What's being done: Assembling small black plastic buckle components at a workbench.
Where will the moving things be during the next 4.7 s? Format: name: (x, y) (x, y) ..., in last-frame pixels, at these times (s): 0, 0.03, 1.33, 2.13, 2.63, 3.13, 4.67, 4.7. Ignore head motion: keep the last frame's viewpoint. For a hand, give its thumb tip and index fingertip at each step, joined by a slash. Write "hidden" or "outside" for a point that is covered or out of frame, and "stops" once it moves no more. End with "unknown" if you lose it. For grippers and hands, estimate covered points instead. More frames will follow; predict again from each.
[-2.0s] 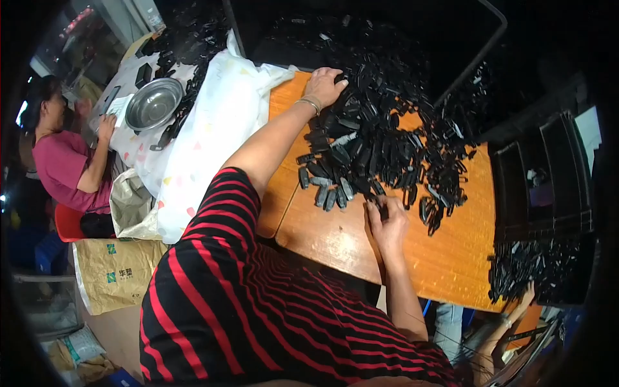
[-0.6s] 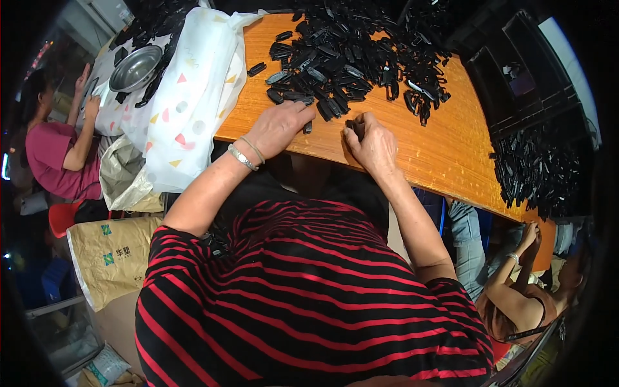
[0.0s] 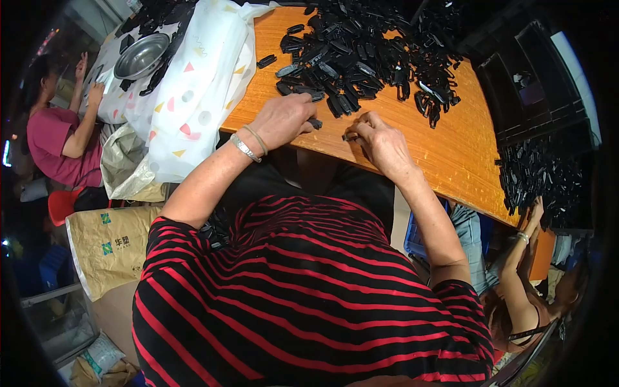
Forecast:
black plastic buckle body: (314, 123) (315, 123) (327, 135) hidden hidden hidden hidden hidden
black plastic buckle loop: (351, 136) (351, 135) (333, 138) hidden hidden hidden hidden hidden
black plastic buckle body: hidden hidden hidden hidden (334, 109) (326, 102) (343, 131) (343, 134)
black plastic buckle loop: hidden hidden hidden hidden (417, 107) (366, 130) (346, 135) (345, 137)
left hand: (308, 126)/(310, 114) (308, 126)/(310, 115) (327, 141)/(332, 129) (214, 181)/(208, 181) (329, 110)/(331, 101) (330, 109)/(325, 103) (342, 125)/(349, 123) (340, 124)/(348, 125)
right hand: (362, 136)/(354, 127) (362, 136)/(355, 127) (328, 147)/(339, 130) (411, 114)/(419, 110) (416, 109)/(418, 98) (368, 133)/(373, 123) (337, 141)/(355, 119) (335, 143)/(354, 119)

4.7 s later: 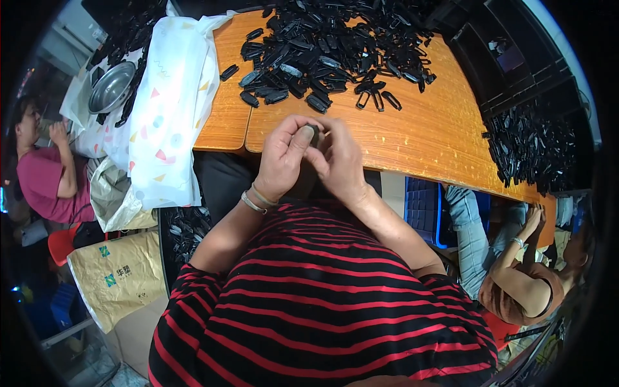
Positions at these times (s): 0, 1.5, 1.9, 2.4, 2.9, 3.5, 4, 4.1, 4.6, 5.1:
black plastic buckle body: hidden (326, 109) (327, 100) (321, 102) (317, 114) (294, 145) hidden hidden hidden hidden
black plastic buckle loop: (363, 100) (354, 115) (336, 101) (333, 106) (322, 118) (298, 148) hidden hidden hidden hidden
black plastic buckle loop: (378, 101) (378, 101) (378, 101) (378, 101) (378, 101) (378, 101) (379, 99) (377, 95) (355, 123) (352, 130)
left hand: (308, 125)/(317, 125) (319, 112)/(321, 100) (323, 100)/(324, 96) (321, 111)/(318, 98) (321, 122)/(324, 108) (288, 125)/(298, 142) (229, 165)/(229, 159) (265, 139)/(267, 131) (320, 96)/(325, 88) (317, 105)/(320, 100)
right hand: (307, 145)/(322, 117) (361, 123)/(364, 111) (338, 109)/(342, 99) (334, 115)/(339, 103) (324, 133)/(330, 119) (282, 158)/(291, 134) (379, 102)/(383, 93) (375, 101)/(376, 91) (369, 120)/(356, 108) (360, 132)/(355, 124)

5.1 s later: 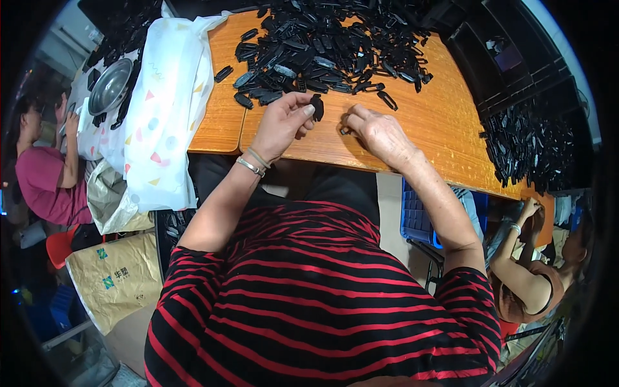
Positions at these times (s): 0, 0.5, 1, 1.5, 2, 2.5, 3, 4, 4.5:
black plastic buckle body: (317, 107) (320, 111) (314, 123) hidden hidden hidden hidden hidden hidden
black plastic buckle loop: (346, 131) (327, 111) (320, 127) hidden hidden hidden hidden hidden hidden
black plastic buckle body: hidden hidden (316, 87) (316, 87) (323, 87) (324, 106) (319, 95) (325, 104) (327, 109)
black plastic buckle loop: hidden hidden hidden (373, 87) (363, 89) (364, 107) (360, 110) (337, 106) (339, 112)
left hand: (311, 106)/(315, 101) (313, 114)/(317, 103) (315, 124)/(321, 114) (318, 113)/(322, 125) (315, 90)/(315, 84) (318, 108)/(321, 102) (325, 98)/(310, 97) (327, 111)/(326, 101) (328, 115)/(328, 104)
right hand: (355, 132)/(350, 124) (331, 119)/(334, 107) (317, 135)/(326, 116) (313, 140)/(321, 117) (356, 94)/(363, 91) (364, 111)/(369, 103) (368, 109)/(376, 106) (338, 115)/(344, 104) (340, 121)/(344, 108)

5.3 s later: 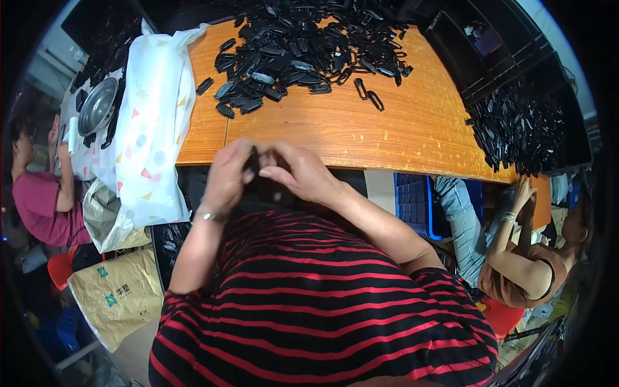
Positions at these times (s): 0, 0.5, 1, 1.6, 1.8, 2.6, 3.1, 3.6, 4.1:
black plastic buckle body: (253, 162) (195, 226) hidden hidden hidden hidden hidden hidden hidden
black plastic buckle loop: (255, 164) (197, 226) hidden hidden hidden hidden hidden hidden hidden
black plastic buckle body: (225, 110) (225, 110) (231, 106) (234, 117) (250, 124) (257, 138) hidden hidden hidden
black plastic buckle loop: (375, 101) (366, 96) (321, 119) (278, 124) (247, 128) (239, 147) hidden hidden hidden
black plastic buckle body: hidden (248, 110) (248, 110) (248, 110) (248, 110) (248, 110) (248, 110) (250, 113) (265, 114)
black plastic buckle loop: (361, 89) (361, 89) (361, 89) (361, 89) (361, 89) (361, 89) (361, 89) (352, 82) (329, 108)
left hand: (248, 141)/(259, 152) (200, 230)/(192, 232) (230, 99)/(218, 112) (237, 121)/(232, 117) (251, 128)/(249, 116) (255, 134)/(265, 133) (204, 198)/(201, 203) (251, 120)/(246, 112) (264, 118)/(262, 109)
right hand: (262, 174)/(264, 152) (369, 96)/(376, 84) (341, 119)/(331, 109) (295, 125)/(300, 114) (271, 128)/(274, 116) (264, 143)/(271, 117) (268, 146)/(271, 132) (352, 87)/(357, 80) (329, 113)/(329, 105)

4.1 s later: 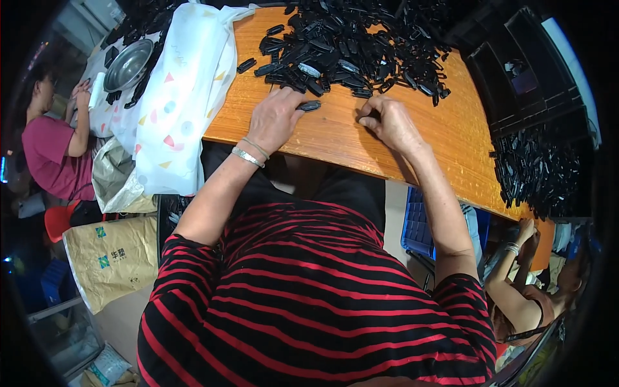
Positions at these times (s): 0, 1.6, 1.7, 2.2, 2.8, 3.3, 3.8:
black plastic buckle body: (309, 105) (328, 106) (331, 106) (325, 109) (320, 136) hidden hidden
black plastic buckle loop: (368, 114) (339, 110) (338, 111) (334, 113) (323, 139) hidden hidden
left hand: (302, 110)/(302, 100) (330, 117)/(334, 105) (327, 110)/(331, 98) (323, 115)/(324, 102) (314, 119)/(322, 131) (211, 187)/(206, 184) (289, 98)/(294, 85)
right hand: (366, 118)/(368, 111) (341, 121)/(345, 106) (338, 121)/(344, 108) (335, 123)/(340, 110) (303, 146)/(314, 123) (386, 96)/(385, 88) (393, 96)/(396, 88)

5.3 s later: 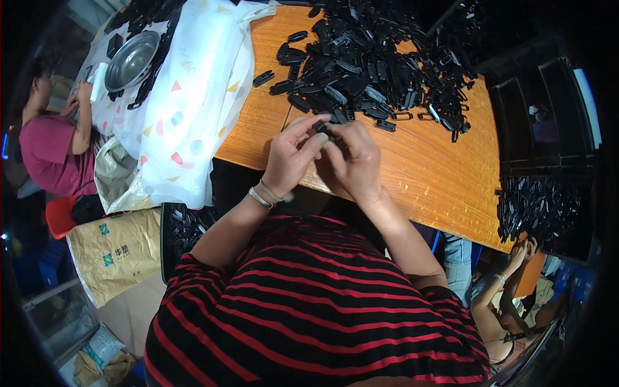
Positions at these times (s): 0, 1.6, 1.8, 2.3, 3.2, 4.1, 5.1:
black plastic buckle body: hidden (294, 110) (293, 110) (312, 122) (325, 130) hidden hidden
black plastic buckle loop: (401, 116) (390, 127) (375, 150) (357, 139) (334, 135) hidden hidden
black plastic buckle body: hidden hidden hidden hidden (386, 126) (386, 126) (376, 137)
left hand: (320, 136)/(326, 120) (297, 113)/(290, 110) (296, 113)/(286, 106) (312, 126)/(317, 113) (327, 138)/(333, 123) (247, 188)/(250, 180) (382, 147)/(379, 125)
right hand: (327, 141)/(331, 128) (393, 135)/(392, 121) (372, 155)/(373, 143) (356, 147)/(361, 134) (327, 146)/(336, 130) (404, 131)/(406, 124) (395, 135)/(402, 133)

